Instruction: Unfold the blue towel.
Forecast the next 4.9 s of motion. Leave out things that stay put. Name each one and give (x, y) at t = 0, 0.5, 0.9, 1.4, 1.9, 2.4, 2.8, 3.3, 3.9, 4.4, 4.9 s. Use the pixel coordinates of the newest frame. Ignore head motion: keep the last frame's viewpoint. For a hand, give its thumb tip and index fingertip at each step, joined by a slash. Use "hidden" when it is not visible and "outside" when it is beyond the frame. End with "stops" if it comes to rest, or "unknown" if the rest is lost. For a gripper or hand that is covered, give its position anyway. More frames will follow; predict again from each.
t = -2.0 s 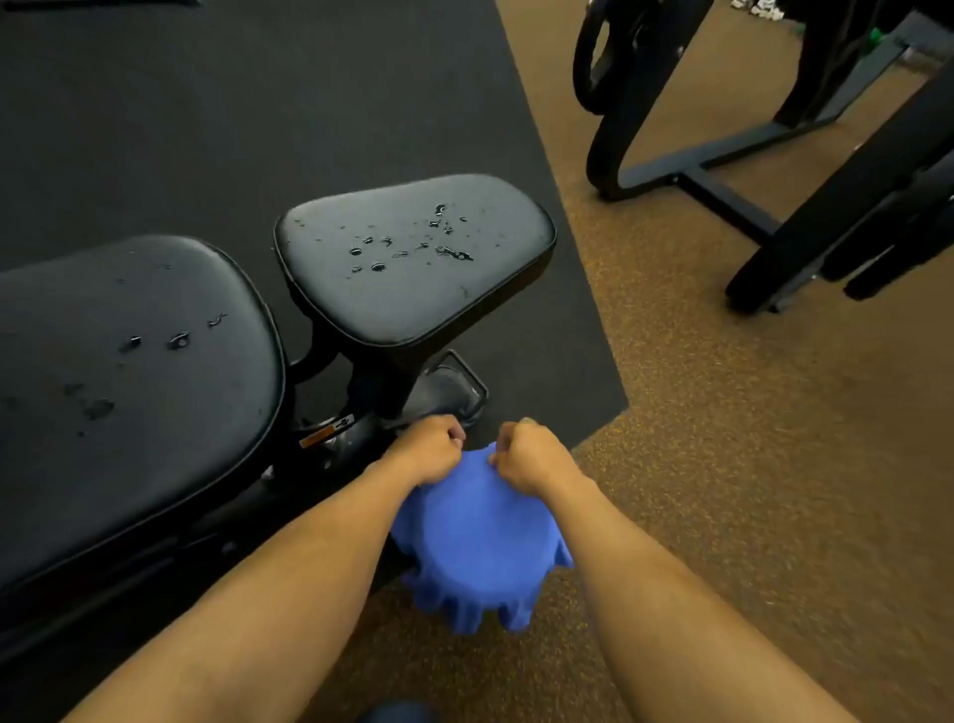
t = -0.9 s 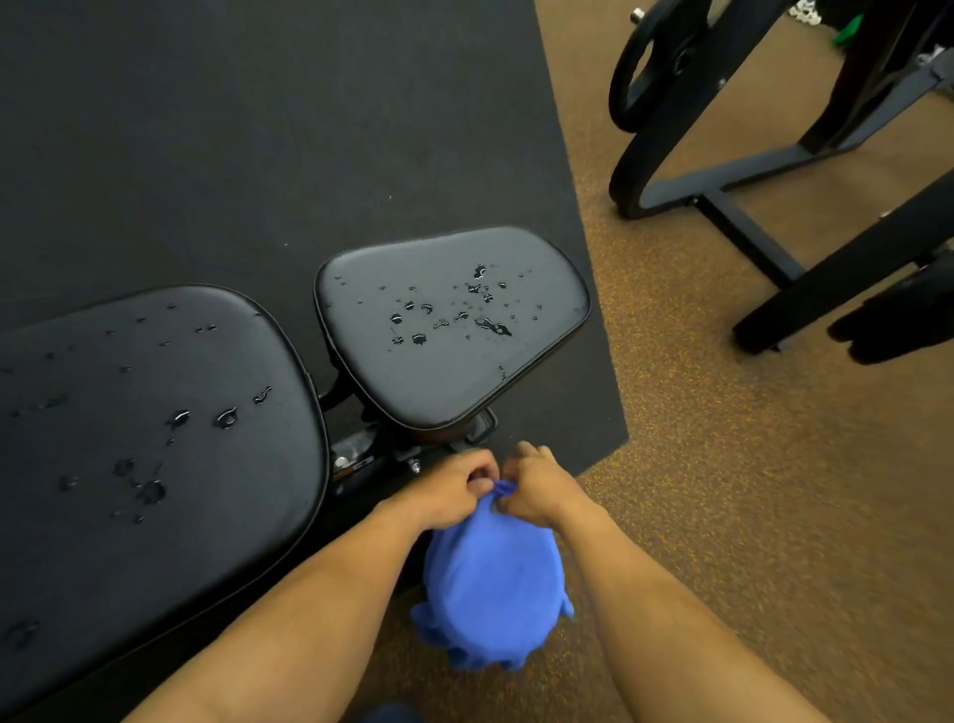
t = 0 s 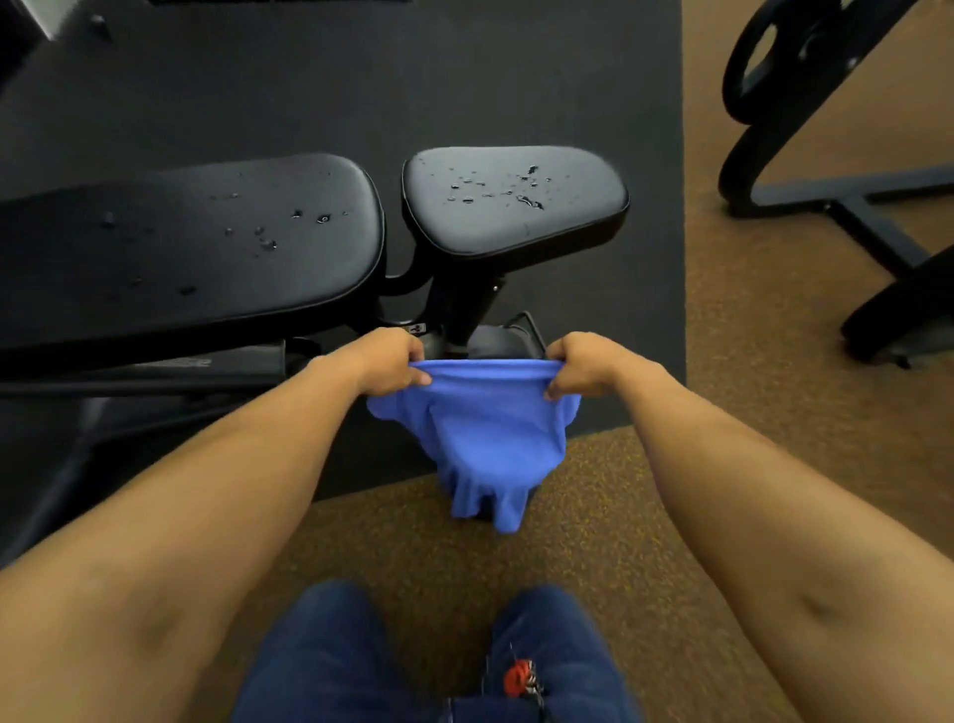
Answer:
blue towel: (489, 428) (467, 389) (481, 360) (476, 328) (464, 314) (469, 310) (477, 289) (472, 211) (478, 248) (467, 232) (472, 320)
left hand: (423, 380)/(415, 376) (414, 310)/(373, 321) (437, 256)/(448, 242) (446, 202)/(485, 176) (476, 207)/(455, 188) (466, 220)/(460, 216) (404, 205)/(415, 208) (416, 141)/(414, 123) (421, 168)/(420, 138) (417, 144)/(426, 171) (440, 240)/(484, 302)
right hand: (551, 396)/(561, 381) (567, 323)/(598, 309) (542, 251)/(569, 263) (481, 161)/(500, 159) (498, 208)/(486, 195) (515, 190)/(496, 185) (557, 184)/(530, 182) (588, 136)/(557, 129) (589, 164)/(564, 158) (554, 157)/(550, 146) (546, 175)/(528, 168)

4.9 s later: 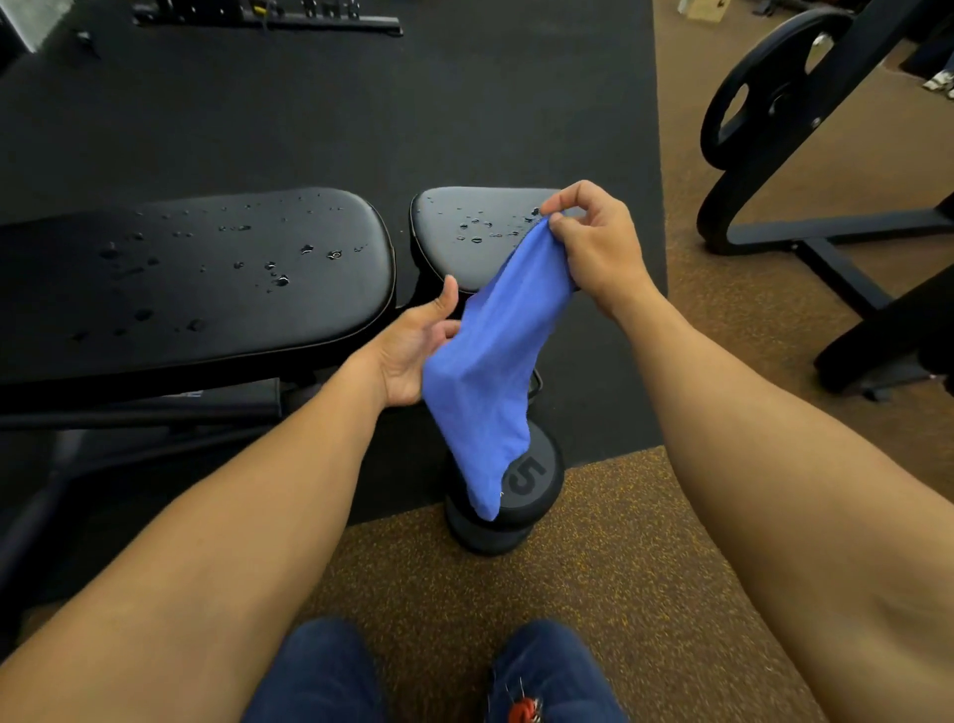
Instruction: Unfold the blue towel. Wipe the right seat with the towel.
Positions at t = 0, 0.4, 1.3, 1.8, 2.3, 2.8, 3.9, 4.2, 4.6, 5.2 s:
blue towel: (492, 362) (504, 360) (489, 356) (516, 348) (503, 336) (511, 351) (475, 262) (473, 253) (464, 216) (480, 246)
left hand: (469, 288)/(501, 343) (488, 375)/(516, 376) (497, 296)/(514, 303) (478, 324)/(475, 285) (451, 301)/(463, 280) (453, 306)/(470, 302) (426, 184)/(425, 208) (413, 172)/(405, 202) (398, 142)/(413, 175) (392, 139)/(412, 175)
right hand: (565, 226)/(549, 219) (566, 235)/(551, 227) (520, 318)/(507, 318) (554, 307)/(555, 277) (554, 315)/(547, 290) (581, 325)/(567, 313) (442, 249)/(461, 230) (430, 264)/(431, 230) (413, 211)/(421, 186) (430, 247)/(441, 211)

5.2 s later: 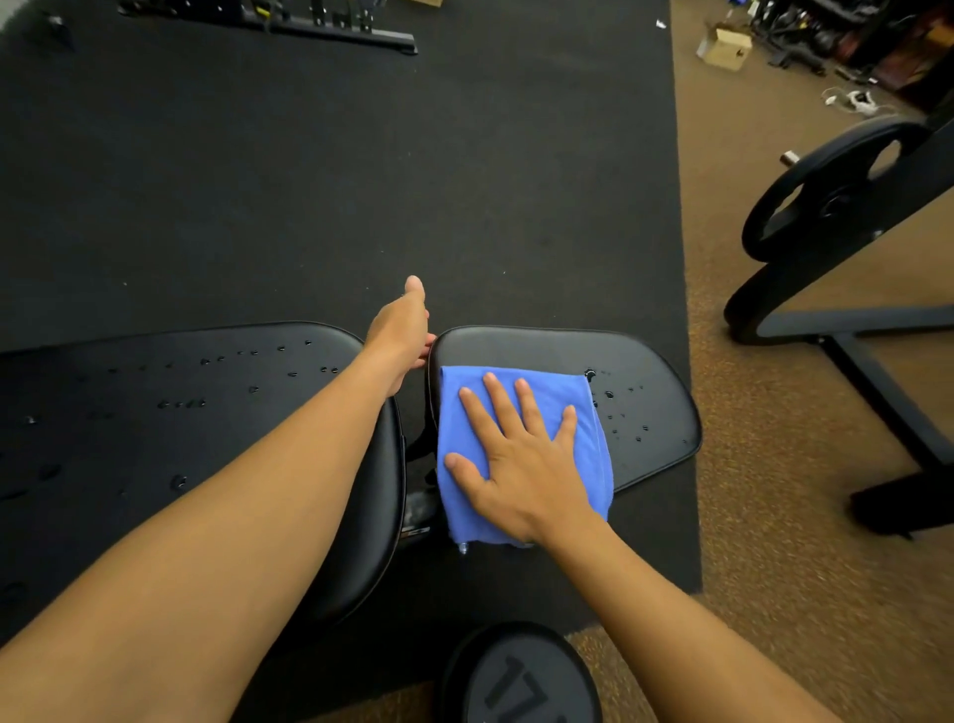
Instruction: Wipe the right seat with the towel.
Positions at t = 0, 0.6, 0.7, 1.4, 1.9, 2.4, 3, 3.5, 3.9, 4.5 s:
blue towel: (522, 452) (539, 425) (554, 442) (548, 372) (605, 461) (585, 369) (636, 451) (631, 376) (644, 410) (519, 472)
left hand: (412, 277)/(433, 316) (422, 288)/(440, 321) (418, 292)/(439, 324) (423, 311)/(450, 329) (427, 316)/(451, 332) (426, 318)/(448, 336) (564, 331)/(562, 362) (569, 292)/(556, 323) (550, 301)/(537, 332) (408, 288)/(444, 319)
right hand: (455, 451)/(470, 386) (474, 425)/(491, 366) (492, 444)/(506, 382) (487, 364)/(501, 321) (561, 478)/(563, 413) (530, 351)/(540, 316) (596, 463)/(605, 406) (594, 349)/(608, 321) (596, 396)/(616, 354) (456, 513)/(444, 442)

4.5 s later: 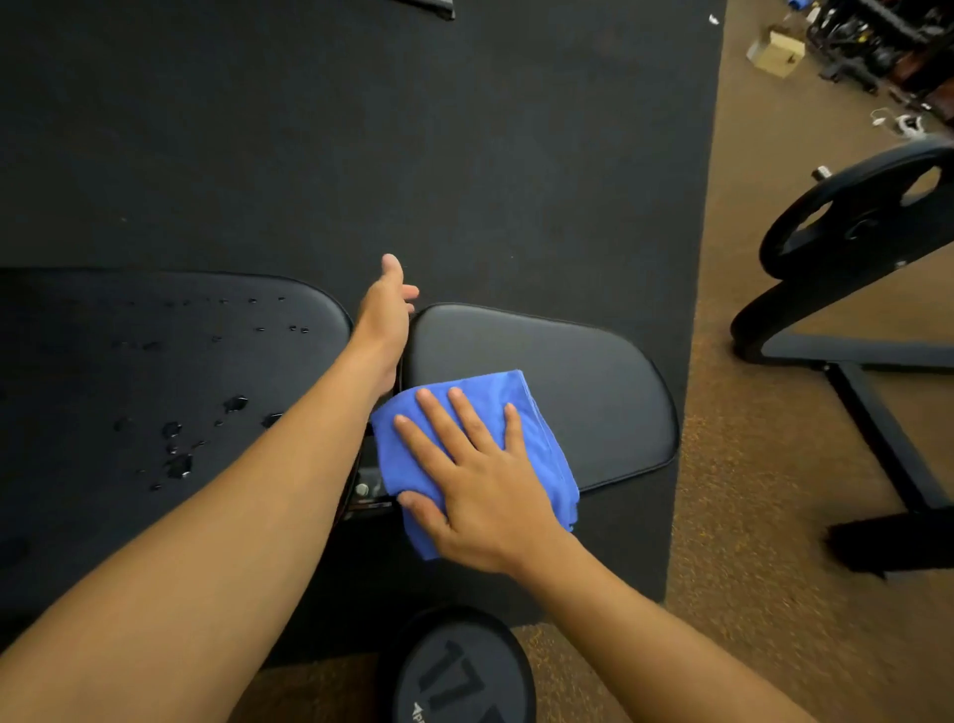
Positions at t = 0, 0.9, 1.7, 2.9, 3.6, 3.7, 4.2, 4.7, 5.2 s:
blue towel: (477, 459) (446, 352) (475, 329) (573, 347) (639, 404) (631, 383) (650, 418) (642, 419) (639, 408)
left hand: (389, 254)/(426, 292) (351, 267)/(376, 287) (394, 268)/(419, 312) (585, 260)/(563, 310) (619, 272)/(589, 338) (617, 273)/(590, 335) (582, 301)/(596, 342) (580, 304)/(593, 340) (583, 311)/(595, 348)
right hand: (405, 492)/(405, 418) (377, 337)/(394, 353) (438, 292)/(442, 305) (548, 300)/(567, 320) (642, 337)/(618, 370) (627, 318)/(615, 347) (654, 354)/(642, 394) (661, 351)/(649, 384) (654, 343)/(646, 379)

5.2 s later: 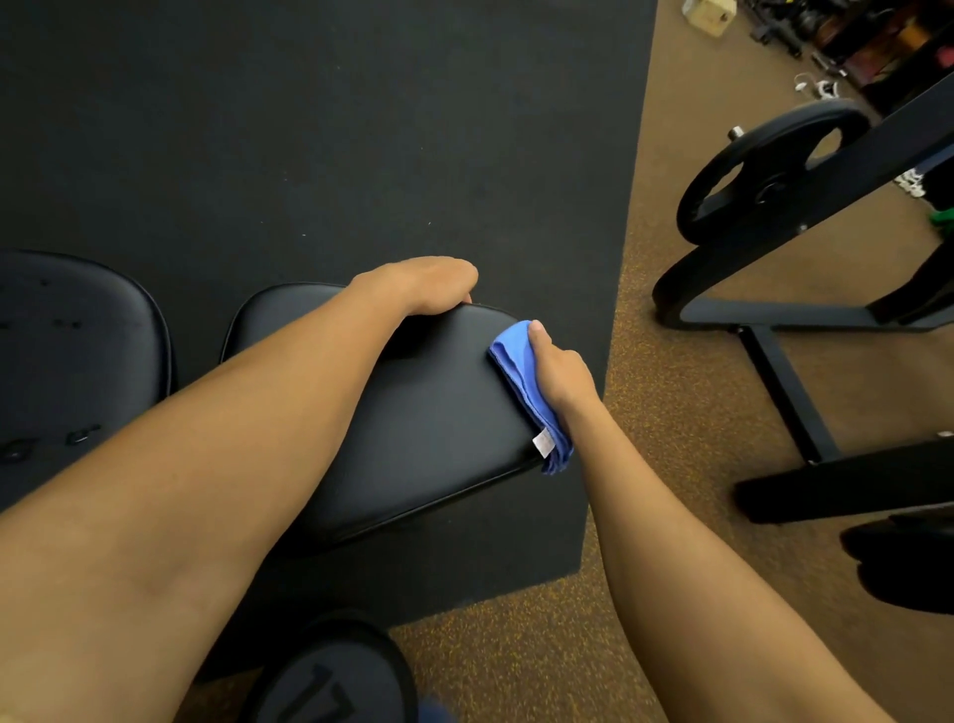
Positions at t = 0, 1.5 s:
blue towel: (529, 392) (510, 484)
left hand: (454, 289)/(474, 330) (467, 469)/(490, 445)
right hand: (539, 321)/(540, 359) (555, 477)/(567, 430)

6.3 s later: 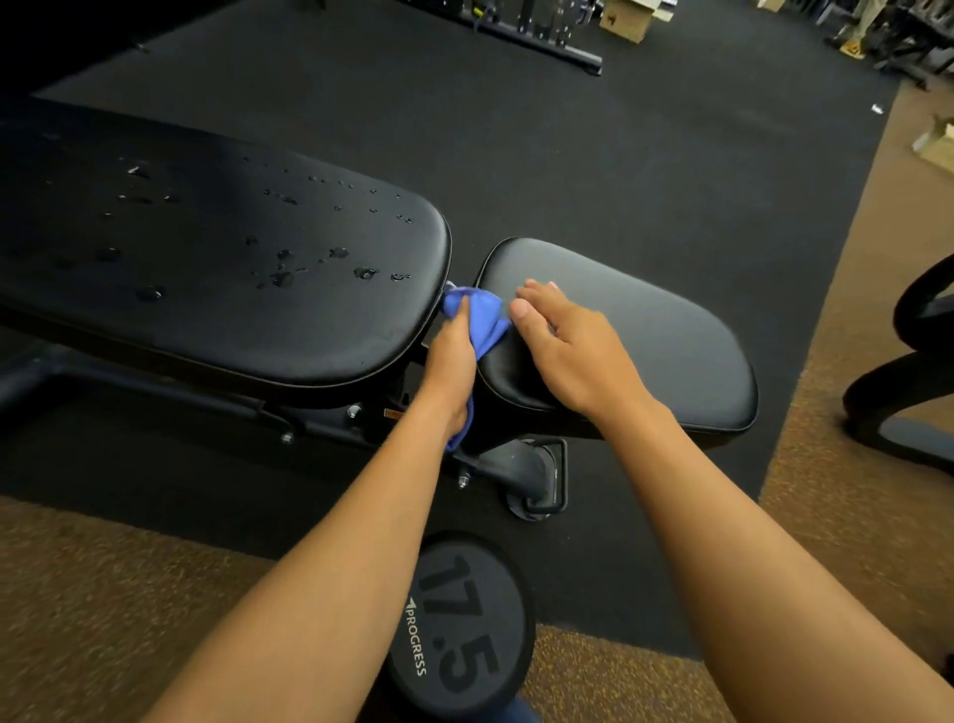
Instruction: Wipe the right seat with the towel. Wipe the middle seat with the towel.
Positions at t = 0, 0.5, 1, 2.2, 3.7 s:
blue towel: hidden (468, 384) (472, 455) (276, 353) (350, 198)
right hand: (523, 305)/(519, 312) (457, 334)/(467, 338) (463, 426)/(443, 406) (343, 268)/(368, 246) (281, 183)/(335, 159)

